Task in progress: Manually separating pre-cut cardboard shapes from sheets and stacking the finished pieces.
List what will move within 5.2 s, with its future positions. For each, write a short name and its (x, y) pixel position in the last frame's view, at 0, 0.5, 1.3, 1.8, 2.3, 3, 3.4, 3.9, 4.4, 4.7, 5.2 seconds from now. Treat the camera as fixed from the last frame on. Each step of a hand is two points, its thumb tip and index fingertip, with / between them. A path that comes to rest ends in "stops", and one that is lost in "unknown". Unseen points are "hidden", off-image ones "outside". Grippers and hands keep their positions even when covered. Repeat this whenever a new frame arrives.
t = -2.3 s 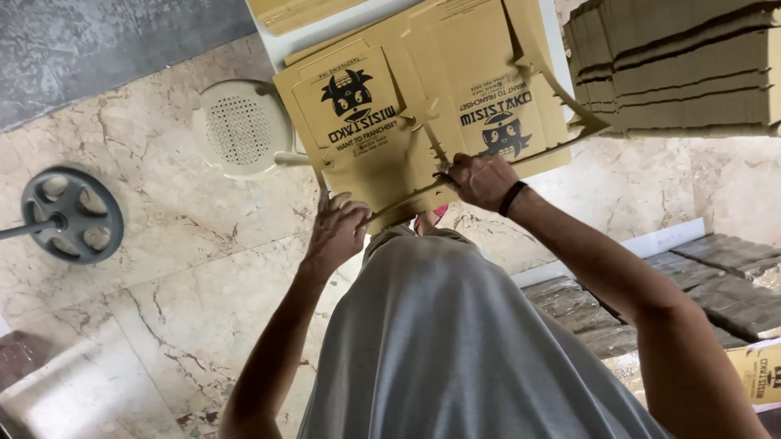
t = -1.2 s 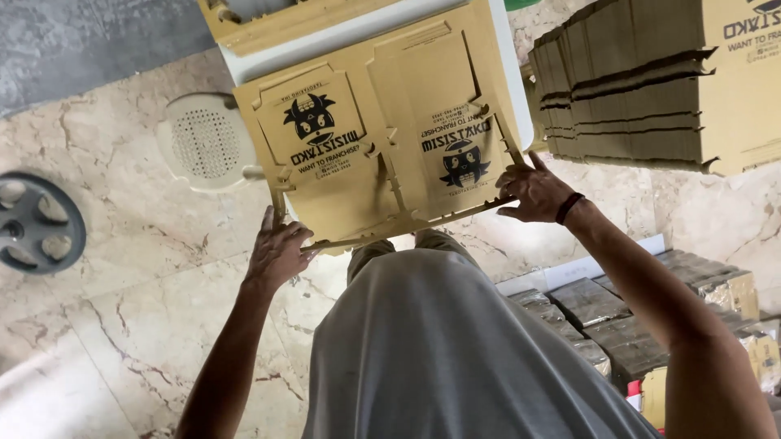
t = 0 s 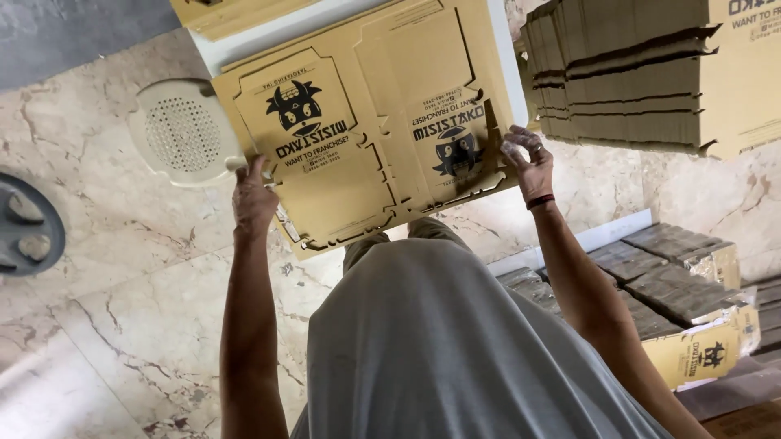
cardboard offcut frame: (372, 128) (369, 129) (368, 126) (372, 125) (380, 121) (385, 108) (376, 117) (396, 117) (381, 62) outside outside
left hand: (268, 190)/(269, 160) (257, 189)/(266, 158) (260, 188)/(268, 158) (264, 182)/(272, 160) (245, 175)/(252, 154) (227, 176)/(244, 146) (261, 175)/(268, 158) (245, 172)/(266, 146) (175, 113)/(201, 70) outside outside
right hand: (497, 145)/(502, 138) (490, 111)/(485, 73) (498, 104)/(470, 70) (485, 95)/(477, 80) (515, 68)/(501, 58) (552, 55)/(527, 39) (504, 87)/(483, 75) (545, 42)/(524, 33) outside outside outside

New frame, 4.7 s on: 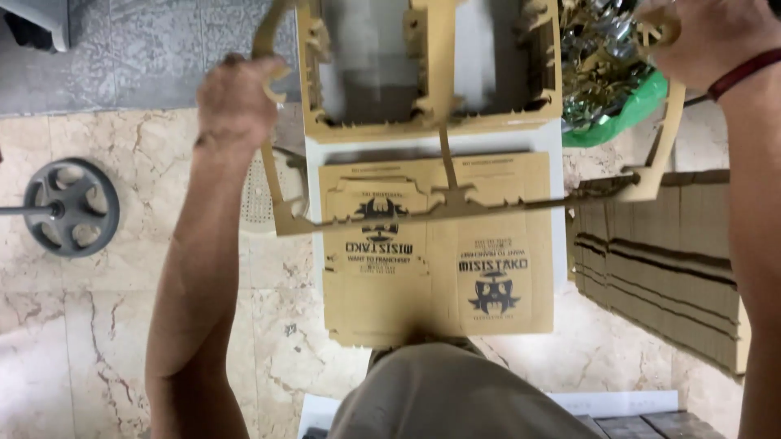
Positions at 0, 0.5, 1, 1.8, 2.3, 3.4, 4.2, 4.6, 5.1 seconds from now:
cardboard offcut frame: (442, 91) (423, 12) (426, 21) (417, 46) stops
bunch of printed cardboard box blanks: (378, 259) (378, 259) (378, 259) (419, 244) (365, 281) (711, 308) outside outside outside
left hand: (261, 94)/(283, 66) (309, 26)/(316, 7) (295, 29)/(315, 4) (369, 299)/(340, 291) (340, 330)/(327, 328) (643, 360)/(616, 325) (705, 192)/(745, 138) (698, 183)/(746, 138) (382, 276)/(365, 264)
right hand: (651, 44)/(646, 11) (553, 3)/outside (554, 24)/(570, 17) unknown

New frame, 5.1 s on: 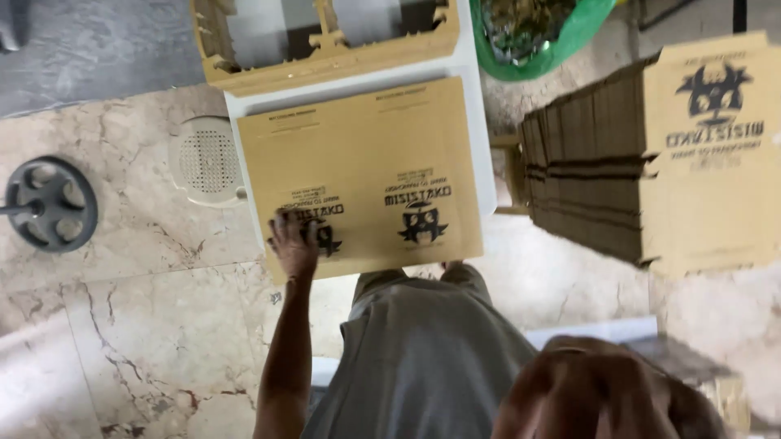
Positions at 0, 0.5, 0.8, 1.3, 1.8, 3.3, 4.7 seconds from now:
left hand: (317, 222)/(299, 212) (260, 172)/(234, 146) (276, 134)/(266, 103) (273, 132)/(268, 113) (270, 133)/(267, 118) (37, 177)/(47, 140) (205, 179)/(160, 141)

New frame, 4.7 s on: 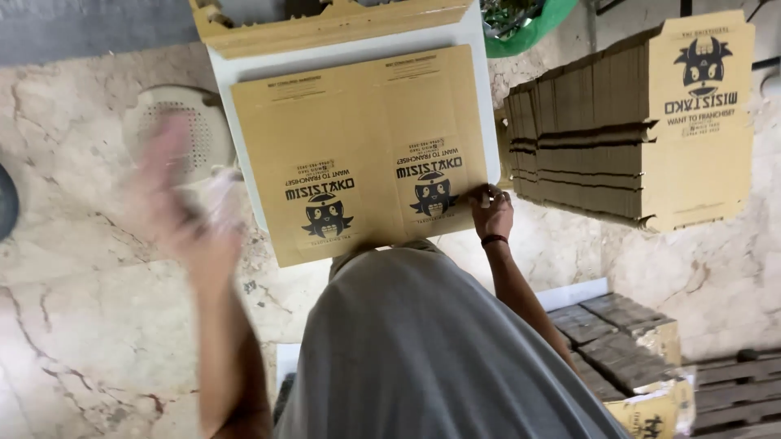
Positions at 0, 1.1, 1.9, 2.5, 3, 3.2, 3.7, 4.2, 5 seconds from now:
printed pre-cut cardboard sheets: (364, 152) (355, 154) (365, 156) (371, 159) (361, 155) (362, 154) (368, 162) (362, 179) (364, 184)
left hand: (257, 156)/(217, 110) (291, 220)/(257, 198) (296, 225)/(260, 205) (298, 232)/(274, 216) (297, 231)/(269, 217) (297, 231)/(267, 216) (289, 235)/(264, 220) (267, 260)/(265, 245) (241, 129)/(241, 130)
right hand: (471, 202)/(489, 188) (471, 190)/(488, 187) (472, 195)/(486, 182) (468, 199)/(482, 182) (473, 187)/(487, 176) (494, 189)/(489, 184) (478, 204)/(477, 204) (465, 220)/(467, 223) (464, 235)/(467, 239)

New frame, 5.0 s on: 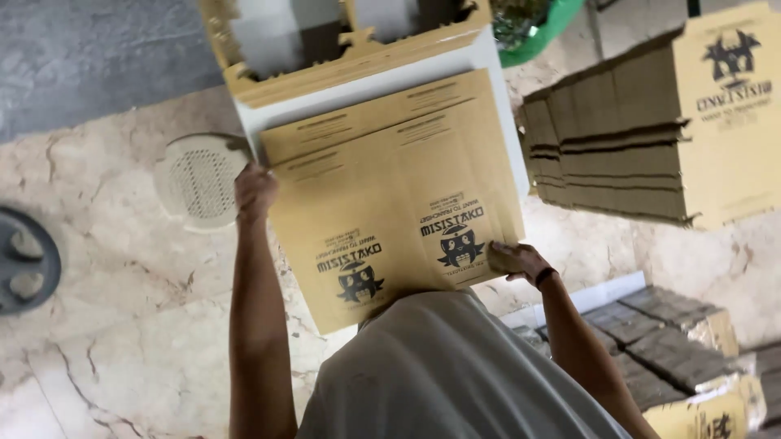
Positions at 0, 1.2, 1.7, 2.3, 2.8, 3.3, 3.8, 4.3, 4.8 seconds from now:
printed pre-cut cardboard sheets: (393, 210) (387, 187) (393, 184) (395, 180) (401, 189) (401, 183) (399, 188) (396, 183) (392, 186)
left hand: (268, 169)/(267, 169) (476, 245)/(488, 196) (477, 248)/(485, 196) (468, 241)/(487, 196) (479, 238)/(487, 202) (464, 201)/(478, 156) (485, 167)/(459, 130) (489, 169)/(449, 124) (481, 185)/(455, 138)
right hand: (497, 248)/(499, 250) (483, 253)/(489, 259) (490, 243)/(491, 255) (494, 244)/(489, 259) (521, 221)/(511, 227) (494, 184)/(489, 207) (491, 181)/(490, 197) (496, 177)/(492, 197) (497, 177)/(495, 197)

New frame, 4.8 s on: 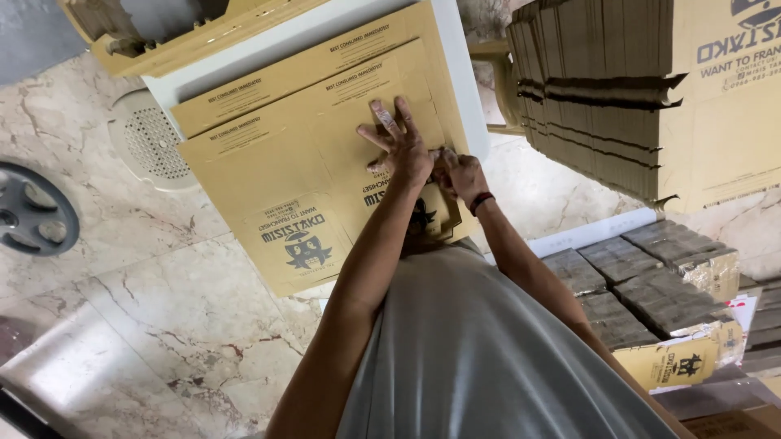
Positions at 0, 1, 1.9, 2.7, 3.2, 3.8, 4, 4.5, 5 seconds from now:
printed pre-cut cardboard sheets: (327, 165) (325, 170) (323, 177) (327, 186) (327, 184) (324, 185) (326, 182) (324, 202) (312, 188)
left hand: (434, 155)/(398, 102) (412, 150)/(426, 120) (415, 141)/(429, 121) (309, 257)/(306, 226) (330, 256)/(314, 205) (322, 242)/(316, 205) (324, 255)/(314, 208) (291, 244)/(304, 209) (236, 254)/(238, 246)
right hand: (447, 149)/(446, 171) (431, 104)/(445, 122) (451, 110)/(455, 115) (327, 270)/(341, 272) (334, 260)/(348, 267) (339, 263)/(351, 269) (332, 260)/(349, 264) (285, 292)/(281, 298) (277, 298)/(288, 299)

